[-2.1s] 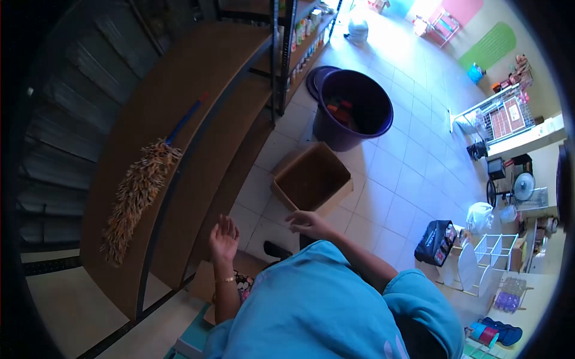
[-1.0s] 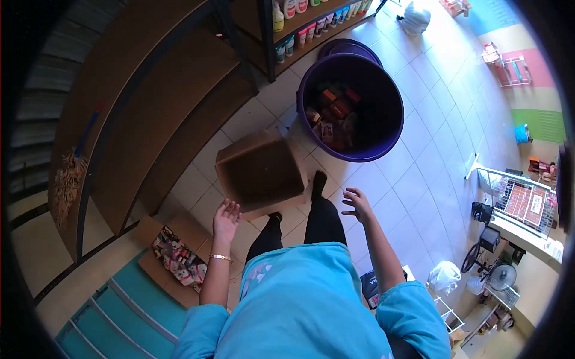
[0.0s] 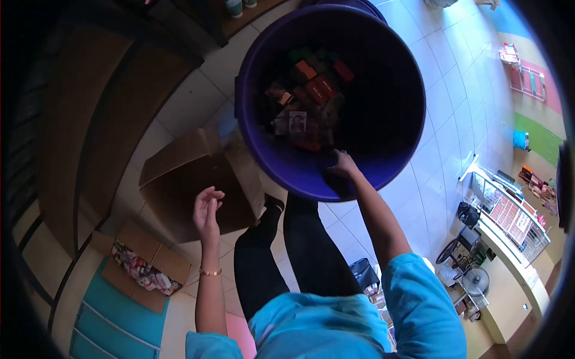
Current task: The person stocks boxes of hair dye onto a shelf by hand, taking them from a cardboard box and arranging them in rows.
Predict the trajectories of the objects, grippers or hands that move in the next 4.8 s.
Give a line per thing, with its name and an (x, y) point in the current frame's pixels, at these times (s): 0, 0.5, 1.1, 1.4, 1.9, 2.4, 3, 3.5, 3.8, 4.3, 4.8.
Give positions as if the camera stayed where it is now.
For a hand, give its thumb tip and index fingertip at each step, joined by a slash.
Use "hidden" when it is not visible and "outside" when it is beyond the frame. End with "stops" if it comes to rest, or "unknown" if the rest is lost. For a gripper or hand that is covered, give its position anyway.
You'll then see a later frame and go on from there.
open brown cardboard box: (202, 188) (202, 188) (202, 188) (203, 177) (189, 182) (188, 212) (190, 185) (185, 184) (181, 200) (176, 212) (182, 210)
white hair dye box: (297, 122) (297, 122) (297, 122) (302, 121) (317, 123) (266, 144) (219, 166) stops
red Sasha hair dye box: hidden hidden hidden hidden hidden hidden hidden (311, 127) (332, 129) (208, 219) (197, 187)
gold hair dye box: hidden hidden hidden hidden hidden hidden hidden (332, 105) (331, 97) (173, 204) (172, 159)
left hand: (213, 199)/(213, 188) (265, 138)/(236, 123) (187, 217)/(175, 223) (217, 220)/(220, 217) (216, 235)/(212, 232) (217, 271)/(213, 265) (212, 248)/(209, 242) (211, 248)/(206, 244) (214, 264)/(213, 260) (220, 284)/(217, 277) (214, 278)/(212, 273)
right hand: (328, 168)/(331, 151) (323, 128)/(334, 119) (303, 120)/(318, 105) (299, 122)/(297, 105) (320, 115)/(320, 111) (219, 212)/(213, 187) (301, 131)/(304, 108) (313, 134)/(311, 123) (329, 135)/(327, 117) (198, 230)/(189, 213) (308, 121)/(309, 105)

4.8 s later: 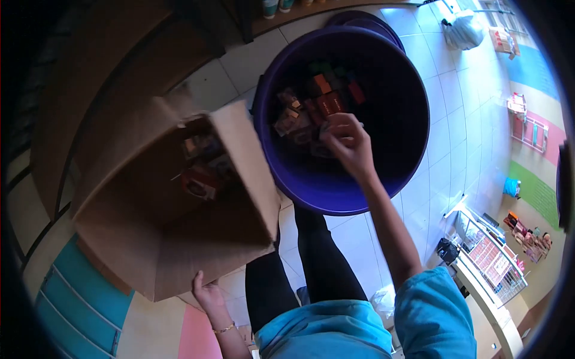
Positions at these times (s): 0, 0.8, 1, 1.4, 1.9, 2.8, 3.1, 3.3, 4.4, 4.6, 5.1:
open brown cardboard box: (178, 197) (179, 182) (177, 180) (168, 189) (160, 203) (175, 172) (175, 170) (174, 172) (173, 200) (174, 189) (174, 172)
bunch of pale hair dye boxes: (323, 148) (325, 148) (330, 146) (338, 155) (275, 174) (183, 205) stops
white portrait hair dye box: hidden (287, 122) (287, 122) (287, 122) (287, 122) (308, 137) (315, 142) (316, 131) hidden hidden hidden
bunch of dark hair dye boxes: hidden (281, 99) (281, 99) (281, 99) (281, 99) (281, 99) (281, 99) (281, 99) (281, 99) (281, 99) (264, 125)
left hand: (198, 272)/(197, 267) (185, 245)/(181, 240) (186, 242)/(182, 238) (186, 256)/(185, 252) (190, 274)/(189, 267) (194, 234)/(191, 229) (196, 234)/(194, 231) (199, 240)/(196, 237) (200, 272)/(198, 269) (194, 253)/(190, 248) (189, 235)/(187, 231)
right hand: (326, 136)/(330, 121) (327, 136)/(330, 124) (331, 140)/(329, 136) (338, 164)/(338, 150) (184, 234)/(170, 197) (299, 129)/(292, 116) (297, 140)/(292, 122) (305, 138)/(308, 116) (314, 125)/(313, 118) (306, 144)/(304, 137) (285, 115)/(292, 98)

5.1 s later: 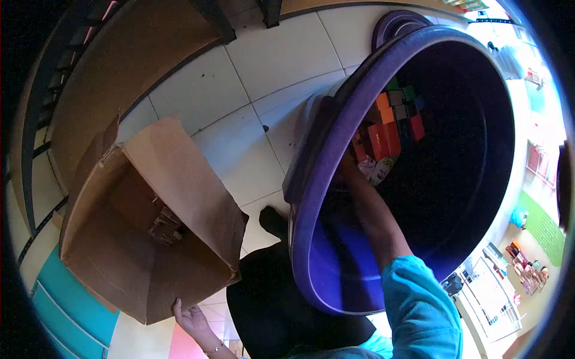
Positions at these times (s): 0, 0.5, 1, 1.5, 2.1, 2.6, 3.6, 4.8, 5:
open brown cardboard box: (151, 220) (153, 223) (129, 306) (149, 305) (174, 259) (146, 307) hidden hidden hidden
bunch of dark hair dye boxes: (294, 191) (262, 227) (238, 253) (201, 213) (201, 213) (201, 213) (201, 213) hidden hidden
left hand: (176, 302)/(174, 294) (181, 306)/(177, 299) outside outside (216, 339)/(212, 338) outside unknown
right hand: (314, 141)/(327, 117) (308, 153)/(328, 124) unknown

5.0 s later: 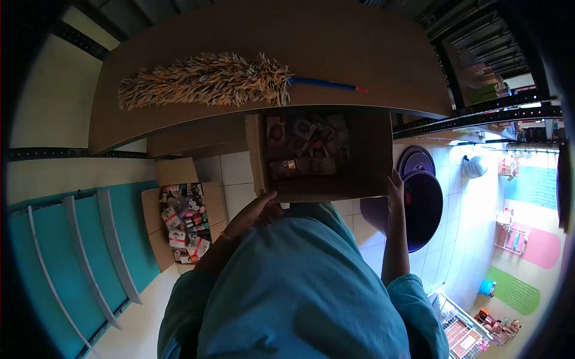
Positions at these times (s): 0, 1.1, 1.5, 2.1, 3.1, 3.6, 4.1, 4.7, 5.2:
fluffy duster with blue handle: (220, 81) (220, 81) (220, 81) (220, 81) (220, 81) (207, 72) (222, 97) (174, 111) (154, 178)
red Sasha hair dye box: hidden hidden hidden (331, 152) (283, 188) (171, 178) (132, 233) (108, 238) (140, 224)
left hand: (274, 193)/(280, 210) (144, 229)/(163, 227) (170, 205)/(190, 205) (280, 167)/(283, 154) (253, 167)/(290, 161) (146, 192)/(171, 151) (126, 250)/(126, 191) (103, 253)/(94, 210) (111, 223)/(109, 200)
right hand: (384, 174)/(385, 165) (313, 154)/(322, 149) (311, 152)/(317, 149) (335, 139)/(331, 141) (295, 147)/(291, 129) (279, 115)/(274, 104) (313, 185)/(308, 168) (277, 179)/(279, 161) (292, 207)/(283, 195)

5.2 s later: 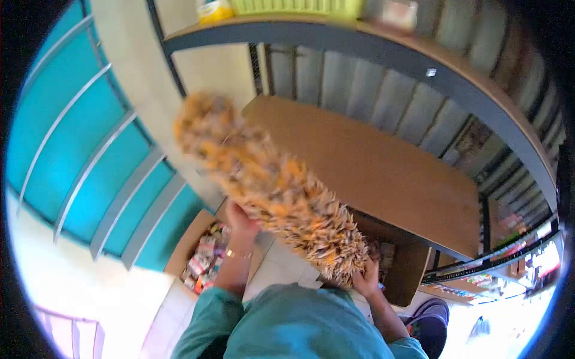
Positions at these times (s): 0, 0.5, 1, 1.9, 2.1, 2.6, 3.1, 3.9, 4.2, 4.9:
fluffy duster with blue handle: (283, 197) (340, 180) (287, 204) (303, 188) (337, 177) (367, 165) (371, 170) stops
red Sasha hair dye box: (252, 214) (260, 184) (235, 202) (250, 194) (255, 192) (271, 204) (357, 182) (430, 11) (419, 13) (413, 15)
left hand: (232, 194)/(245, 183) (272, 198)/(265, 184) (219, 200)/(232, 184) (242, 188)/(252, 180) (242, 187)/(247, 179) (259, 200)/(268, 195) (351, 196)/(345, 167) (295, 153)/(283, 130) (282, 164)/(268, 145) (274, 175)/(264, 157)
right hand: (354, 265)/(353, 255) (374, 259)/(376, 246) (349, 268)/(348, 258) (364, 260)/(363, 251) (368, 249)/(370, 239) (390, 216)/(394, 207) (401, 213)/(409, 168) (434, 16)/(437, 2) (424, 14)/(423, 2) (416, 10)/(411, 2)

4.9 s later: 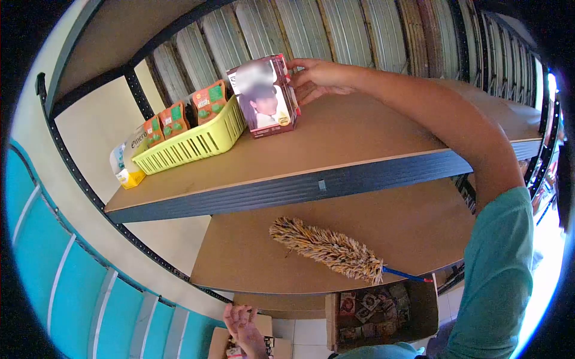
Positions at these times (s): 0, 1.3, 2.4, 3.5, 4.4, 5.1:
fluffy duster with blue handle: (336, 251) (336, 251) (336, 251) (283, 295) (303, 278) (313, 257)
red Sasha hair dye box: (347, 303) (347, 303) (349, 304) (262, 324) (261, 317) (282, 293)
left hand: (241, 320)/(228, 305) (275, 327)/(271, 312) (265, 350)/(261, 342) (246, 330)/(262, 316) (257, 328)/(257, 314) (281, 298)/(274, 288)
right hand: (290, 85)/(284, 71) (413, 329)/(394, 318) (350, 313)/(353, 310) (350, 323)/(346, 311) (360, 315)/(359, 307) (381, 290)/(379, 284)

